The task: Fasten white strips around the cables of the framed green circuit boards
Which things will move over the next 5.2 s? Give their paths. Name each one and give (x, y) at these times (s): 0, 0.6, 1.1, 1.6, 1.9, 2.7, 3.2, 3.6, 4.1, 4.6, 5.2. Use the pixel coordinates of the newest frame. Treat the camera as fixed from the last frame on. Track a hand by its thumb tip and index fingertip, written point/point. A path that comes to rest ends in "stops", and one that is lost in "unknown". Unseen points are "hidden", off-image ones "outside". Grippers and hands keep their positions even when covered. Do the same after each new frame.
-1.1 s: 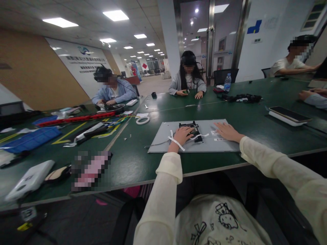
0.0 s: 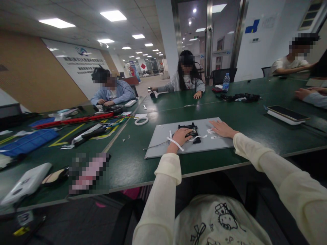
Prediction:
white strip: (176, 144) (176, 144) (175, 143) (165, 141) (154, 145) stops
left hand: (191, 136)/(192, 131) (192, 136)/(192, 130) (189, 133)/(189, 127) (166, 125)/(165, 120) (160, 131)/(160, 127) (168, 140)/(167, 134) (166, 140)/(167, 135) (164, 140)/(165, 134) (163, 139)/(166, 135) stops
right hand: (212, 129)/(209, 121) (212, 128)/(210, 120) (210, 127)/(208, 119) (209, 126)/(208, 119) (209, 126)/(208, 119) (207, 123)/(203, 117) (174, 144)/(170, 139) (170, 141)/(171, 141) (173, 141)/(173, 142) (174, 138)/(170, 137) (172, 137)/(170, 137)

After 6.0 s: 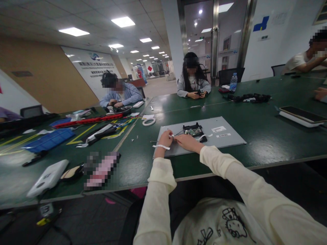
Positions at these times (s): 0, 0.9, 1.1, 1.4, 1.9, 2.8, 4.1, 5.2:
white strip: (162, 146) (162, 147) (162, 147) (162, 147) (162, 147) (164, 147) (188, 145) (184, 146)
left hand: (170, 138)/(173, 135) (171, 138)/(173, 135) (171, 137)/(171, 132) (173, 136)/(172, 133) (177, 139)/(172, 132) (178, 135)/(177, 130) (199, 134)/(200, 133) (202, 138)/(202, 140)
right hand: (178, 141)/(176, 141) (178, 149)/(176, 146) (179, 151)/(177, 149) (179, 152)/(177, 149) (181, 151)/(177, 150) (204, 133)/(206, 135) (206, 132)/(204, 130) (206, 135)/(207, 139)

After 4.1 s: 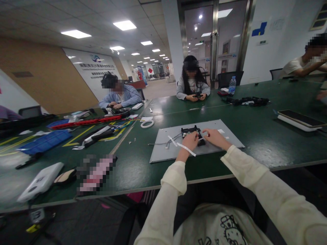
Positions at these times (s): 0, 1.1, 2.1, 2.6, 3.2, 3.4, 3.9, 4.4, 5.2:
white strip: (186, 148) (182, 150) (184, 150) (182, 150) (181, 150) (185, 137) (191, 128) (194, 127) (193, 125)
left hand: (197, 137)/(198, 137) (200, 141)/(200, 144) (195, 141)/(194, 139) (190, 139)/(191, 136) (186, 137)/(185, 133) (185, 136)/(184, 133) (184, 135)/(183, 133) (188, 129)/(190, 125) (189, 130)/(192, 127)
right hand: (205, 136)/(203, 133) (205, 138)/(205, 143) (206, 138)/(207, 133) (198, 139)/(196, 138) (192, 149)/(190, 147) (197, 135)/(194, 135) (201, 129)/(198, 129) stops

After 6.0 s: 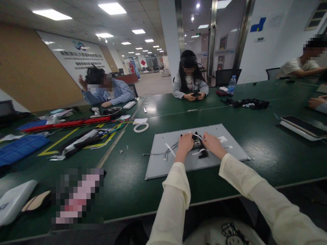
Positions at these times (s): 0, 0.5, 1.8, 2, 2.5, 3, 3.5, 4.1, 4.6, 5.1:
black-framed green circuit board with cables: (196, 142) (196, 142) (196, 142) (196, 142) (196, 142) (196, 142) (205, 136) (220, 130) (244, 130) (258, 129)
large grey flat panel: (197, 151) (197, 151) (197, 151) (197, 151) (197, 151) (201, 151) (213, 143) (228, 138) (254, 138) (268, 139)
white strip: (197, 135) (198, 136) hidden hidden hidden (205, 143) (217, 136) (231, 132) (258, 133) (273, 134)
white strip: (170, 150) (170, 150) hidden hidden hidden hidden (186, 136) (202, 127) (227, 124) (241, 123)
white strip: (201, 150) (201, 150) (201, 150) (201, 150) (201, 150) (208, 147) (215, 144) (226, 139) (247, 139) (257, 137)
left hand: (191, 139)/(193, 135) (186, 137)/(189, 130) (174, 145)/(178, 139) (174, 144)/(178, 139) (174, 144)/(178, 140) (174, 145)/(177, 140) (175, 146)/(178, 142) (177, 147)/(180, 144) stops
right hand: (204, 140)/(204, 138) (210, 140)/(207, 137) (196, 136)/(190, 136) (197, 136)/(191, 135) (198, 139)/(192, 135) (195, 174)/(187, 167) (195, 153)/(191, 147) (204, 141)/(203, 136) (222, 134)/(225, 133) (235, 131)/(238, 131)

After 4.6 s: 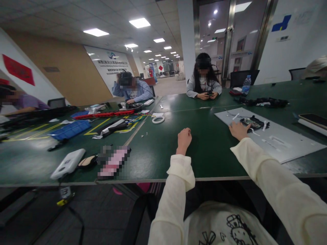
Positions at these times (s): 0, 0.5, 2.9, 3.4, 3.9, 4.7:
black-framed green circuit board with cables: (253, 123) (268, 123) (264, 120) (267, 116) (270, 111) (215, 125)
large grey flat panel: (263, 131) (278, 132) (283, 132) stops
white strip: (267, 125) (284, 127) hidden hidden hidden (283, 125)
white strip: (236, 116) (250, 116) (253, 115) (256, 108) (260, 100) (195, 129)
white strip: (256, 133) (268, 132) hidden hidden hidden (222, 136)
left hand: (188, 133)/(191, 132) (188, 133)/(191, 132) (190, 134)/(193, 134) (191, 134)/(194, 134) (192, 134)/(195, 134) (187, 126)/(189, 127)
right hand: (230, 126)/(233, 126) (243, 124)/(247, 125) (274, 120)/(278, 121) unknown

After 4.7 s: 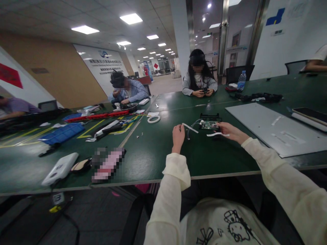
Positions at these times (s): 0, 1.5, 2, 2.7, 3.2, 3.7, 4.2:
black-framed green circuit board with cables: (210, 123) (204, 130) stops
white strip: (276, 121) (276, 121) (249, 116) (220, 110) (176, 144) (177, 138) (177, 137)
white strip: (190, 128) (185, 134) (184, 135) (185, 136) hidden hidden hidden
left hand: (182, 125)/(184, 126) (184, 131)/(183, 130) (183, 131)/(183, 131) (181, 130)/(180, 129) (184, 131)/(184, 128) (184, 131)/(185, 128) (191, 131)/(192, 127)

